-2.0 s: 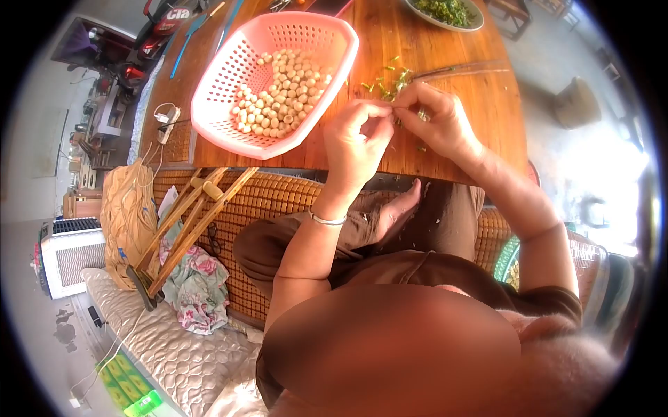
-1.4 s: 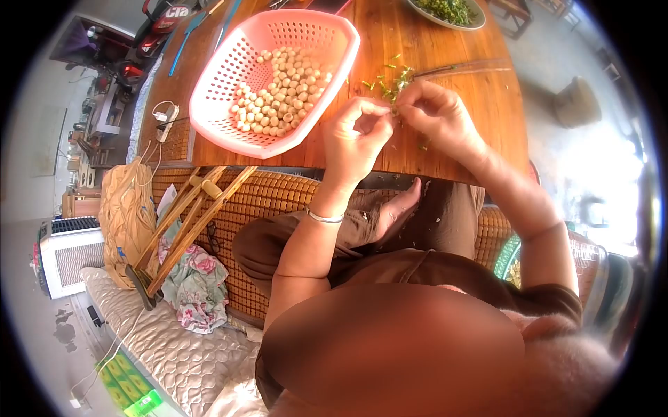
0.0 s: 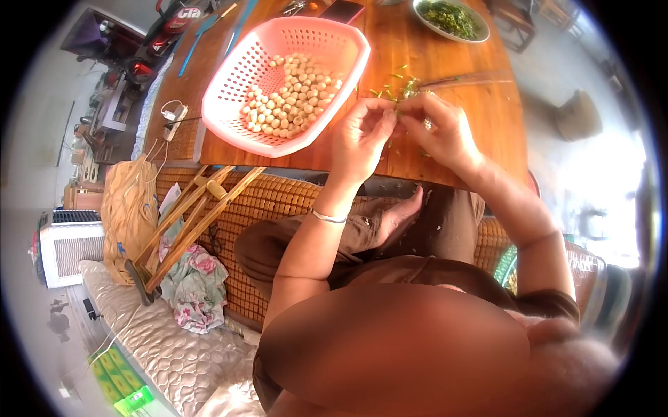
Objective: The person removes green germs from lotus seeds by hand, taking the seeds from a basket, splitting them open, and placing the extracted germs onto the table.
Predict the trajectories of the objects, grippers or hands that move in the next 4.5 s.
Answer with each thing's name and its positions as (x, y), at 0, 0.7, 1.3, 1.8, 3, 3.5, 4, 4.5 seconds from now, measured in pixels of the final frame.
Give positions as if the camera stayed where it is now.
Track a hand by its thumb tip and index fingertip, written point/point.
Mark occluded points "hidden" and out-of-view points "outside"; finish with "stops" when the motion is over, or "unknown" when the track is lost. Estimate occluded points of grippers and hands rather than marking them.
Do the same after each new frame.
left hand: (394, 114)/(392, 107) (380, 108)/(390, 113) (263, 52)/(266, 58) (293, 69)/(298, 62) (398, 112)/(396, 105) (402, 119)/(396, 111) (402, 119)/(396, 111) (402, 115)/(399, 106)
right hand: (405, 118)/(405, 108) (415, 100)/(417, 96) (426, 97)/(427, 99) (419, 104)/(423, 101) (414, 109)/(413, 103) (410, 113)/(412, 111) (412, 114)/(414, 107) (415, 116)/(418, 111)

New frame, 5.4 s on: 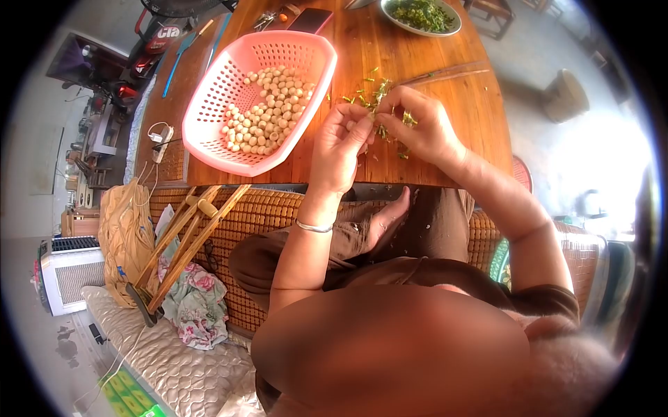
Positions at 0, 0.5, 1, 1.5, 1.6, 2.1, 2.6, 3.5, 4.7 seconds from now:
left hand: (367, 118)/(365, 114) (374, 119)/(370, 114) (370, 118)/(369, 113) (364, 117)/(364, 112) (362, 115)/(364, 115) (365, 117)/(368, 117) (368, 116)/(370, 119) (372, 125)/(371, 128) (363, 119)/(362, 113)

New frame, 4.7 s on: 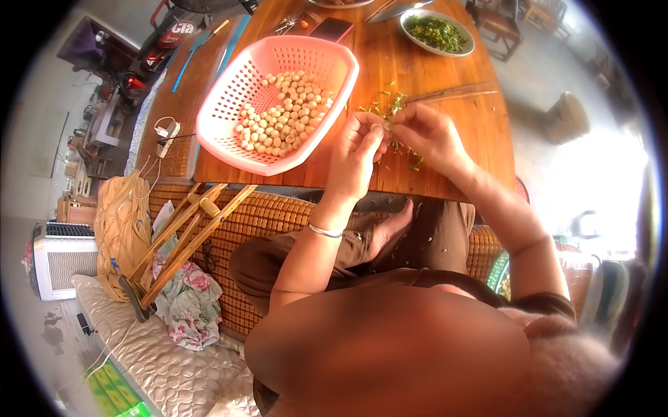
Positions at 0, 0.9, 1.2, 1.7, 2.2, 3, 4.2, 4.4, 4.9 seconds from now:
right hand: (396, 128)/(395, 121) (397, 132)/(398, 124) (400, 132)/(402, 123) (400, 131)/(402, 123) (398, 129)/(399, 124) (404, 129)/(406, 122) (403, 120)/(406, 120) (405, 115)/(407, 115) (408, 112)/(406, 104)

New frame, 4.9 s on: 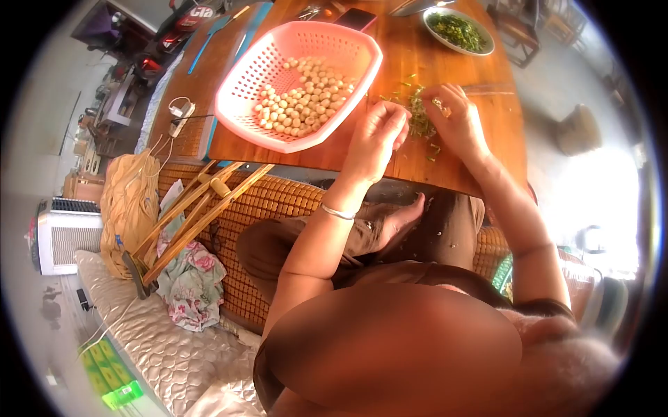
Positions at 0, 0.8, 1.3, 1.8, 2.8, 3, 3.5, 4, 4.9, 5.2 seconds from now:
left hand: (402, 113)/(407, 118) (281, 66)/(289, 67) (319, 78)/(316, 69) (327, 48)/(333, 51) (407, 114)/(409, 110) (406, 117)/(408, 112) (412, 121)/(405, 117) (408, 124)/(400, 118) (412, 122)/(408, 119) (415, 124)/(412, 119)
right hand: (428, 102)/(427, 95) (432, 103)/(430, 97) (431, 98)/(432, 94) (436, 94)/(434, 88) (449, 79)/(432, 83) (432, 93)/(428, 87) (417, 117)/(421, 110) (416, 117)/(417, 118) stops

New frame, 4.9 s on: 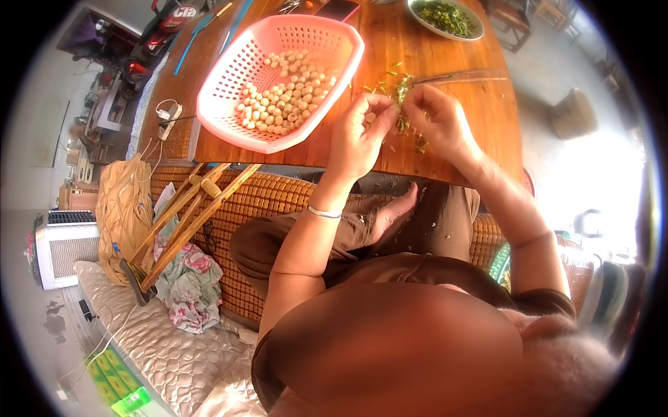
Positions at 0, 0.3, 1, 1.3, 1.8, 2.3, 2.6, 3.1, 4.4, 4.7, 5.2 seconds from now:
right hand: (407, 107)/(410, 106) (407, 108)/(408, 107) (408, 106)/(409, 105) (406, 104)/(406, 99) (411, 107)/(412, 105) (407, 104)/(409, 97) (404, 109)/(406, 103) (405, 110)/(408, 105) (404, 110)/(407, 102) (408, 106)/(412, 103) (410, 100)/(407, 92)

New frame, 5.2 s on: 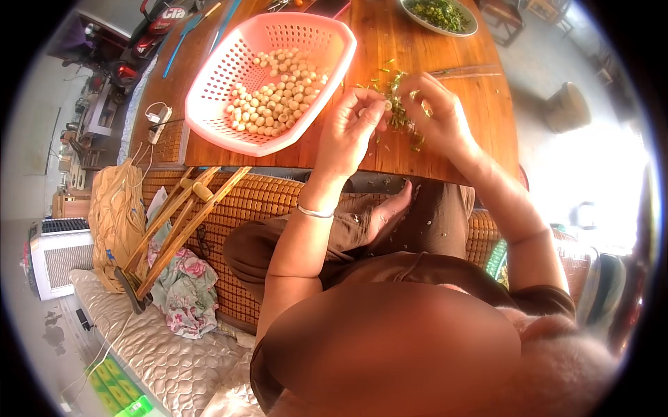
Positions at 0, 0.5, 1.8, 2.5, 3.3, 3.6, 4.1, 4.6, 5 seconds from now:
left hand: (383, 104)/(384, 102) (385, 106)/(383, 107) (385, 114)/(384, 112) (383, 114)/(382, 114) (378, 101)/(379, 95) (368, 95)/(374, 95) (379, 101)/(378, 97) (380, 103)/(376, 100) (383, 106)/(376, 104)
right hand: (405, 98)/(401, 89) (396, 108)/(394, 96) (398, 113)/(396, 108) (400, 105)/(398, 104) (398, 98)/(394, 95) (390, 105)/(391, 100) (391, 105)/(392, 98) (392, 105)/(393, 101) (392, 106)/(395, 103)

